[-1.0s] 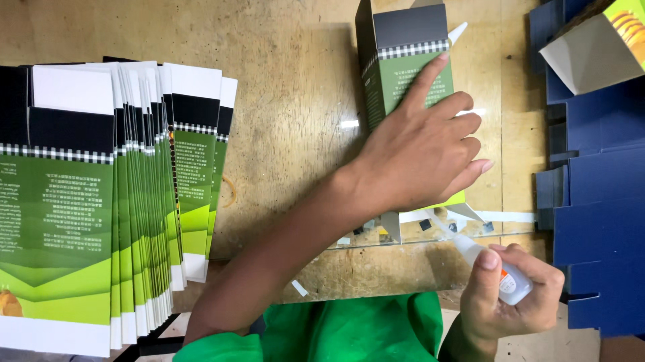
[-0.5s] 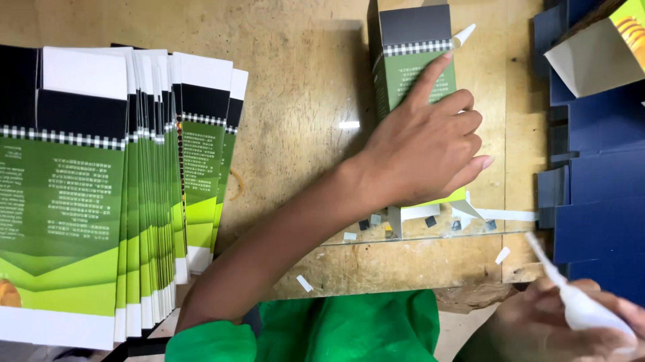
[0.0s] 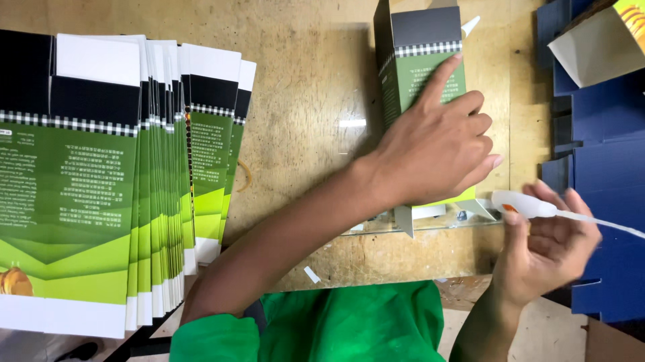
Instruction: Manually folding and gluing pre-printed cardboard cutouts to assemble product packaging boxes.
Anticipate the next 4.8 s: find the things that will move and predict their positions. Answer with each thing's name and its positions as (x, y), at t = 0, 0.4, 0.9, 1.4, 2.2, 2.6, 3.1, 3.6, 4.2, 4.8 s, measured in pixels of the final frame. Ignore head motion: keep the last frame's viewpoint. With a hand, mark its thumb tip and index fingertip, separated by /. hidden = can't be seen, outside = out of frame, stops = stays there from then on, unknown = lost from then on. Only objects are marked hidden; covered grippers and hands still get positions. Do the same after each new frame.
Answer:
green printed cardboard box: (429, 113) (430, 131) (434, 133) (429, 135) (421, 147) (461, 124) (483, 106) (514, 101) stops
white glue bottle with long nozzle: (524, 206) (527, 208) (527, 208) (527, 208) (527, 208) (527, 208) (570, 249) (567, 269) (554, 255) (622, 304)
left hand: (502, 160)/(470, 151) (505, 182)/(476, 173) (505, 186)/(475, 177) (506, 188)/(474, 177) (516, 185)/(484, 174) (490, 284)/(505, 174) (493, 200)/(520, 174) (531, 174)/(557, 162) (527, 173)/(552, 161) (526, 175)/(549, 163)
right hand: (523, 215)/(565, 209) (419, 266)/(417, 249) (420, 243)/(418, 229) (425, 240)/(416, 228) (486, 269)/(484, 237) (531, 236)/(608, 220) (575, 261)/(578, 241) (569, 250)/(575, 258) (555, 233)/(561, 242) outside/(639, 290)

